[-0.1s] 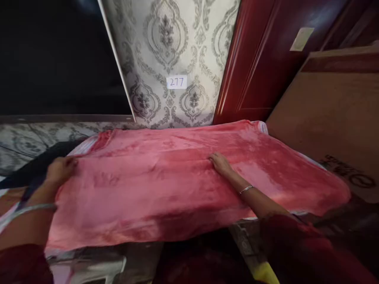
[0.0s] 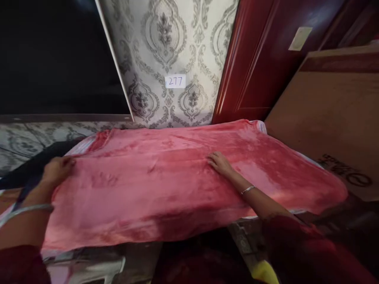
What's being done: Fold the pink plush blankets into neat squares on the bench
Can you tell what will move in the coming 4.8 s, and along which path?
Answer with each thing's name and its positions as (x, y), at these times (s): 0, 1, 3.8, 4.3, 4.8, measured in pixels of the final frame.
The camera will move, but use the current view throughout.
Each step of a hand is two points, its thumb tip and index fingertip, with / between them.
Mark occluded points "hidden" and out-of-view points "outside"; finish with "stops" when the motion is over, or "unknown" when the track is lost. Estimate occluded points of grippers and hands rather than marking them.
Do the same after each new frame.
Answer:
pink plush blanket: (191, 181) (198, 176) (209, 185) (227, 163) (216, 168)
left hand: (73, 158)/(75, 159) (79, 169)/(83, 165) unknown
right hand: (208, 161)/(205, 159) (215, 153)/(214, 155) (250, 150)/(245, 149) unknown

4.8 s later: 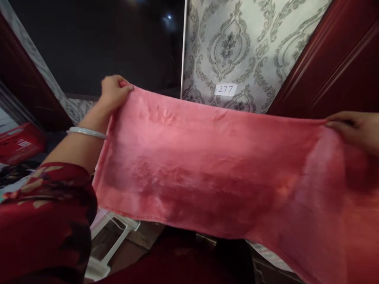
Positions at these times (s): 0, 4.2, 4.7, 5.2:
pink plush blanket: (243, 174) (229, 162) (231, 165) (235, 170)
left hand: (130, 90)/(128, 87) (147, 155)/(143, 156) (142, 159)/(141, 160) (143, 158)/(141, 160)

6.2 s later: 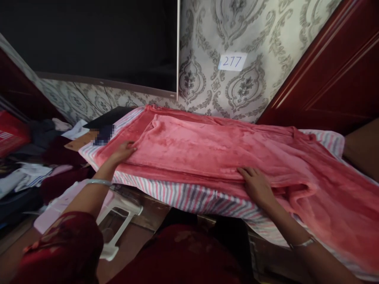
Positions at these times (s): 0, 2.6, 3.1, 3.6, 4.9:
pink plush blanket: (237, 156) (224, 154) (221, 158) (217, 152) (209, 153)
left hand: (137, 148)/(135, 144) (114, 156)/(121, 151) (113, 162)/(123, 157) (133, 146)/(131, 146) (156, 117)/(156, 118)

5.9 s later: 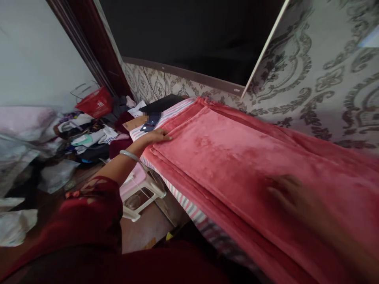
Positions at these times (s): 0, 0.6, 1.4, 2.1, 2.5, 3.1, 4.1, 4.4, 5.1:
pink plush blanket: (272, 177) (317, 216) (328, 225) (267, 177) (224, 152) (206, 146) (219, 152) (272, 188) (303, 216)
right hand: (272, 185)/(266, 179) (270, 228)/(254, 208) (290, 251)/(270, 226) (243, 143)/(238, 134) (217, 120)/(219, 116) (210, 107)/(211, 109) (217, 132)/(217, 126) (259, 177)/(261, 165) (302, 203)/(307, 187)

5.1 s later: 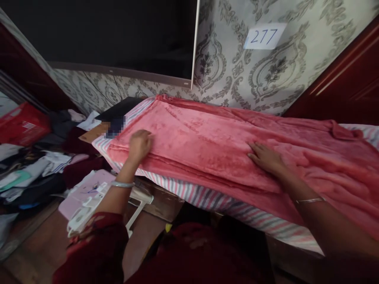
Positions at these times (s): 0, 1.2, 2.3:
pink plush blanket: (246, 158) (250, 154) (227, 151)
left hand: (154, 136)/(154, 132) (186, 150)/(185, 139) (164, 146)/(156, 136)
right hand: (247, 154)/(247, 144) (243, 146)/(236, 146) (214, 116)/(214, 118)

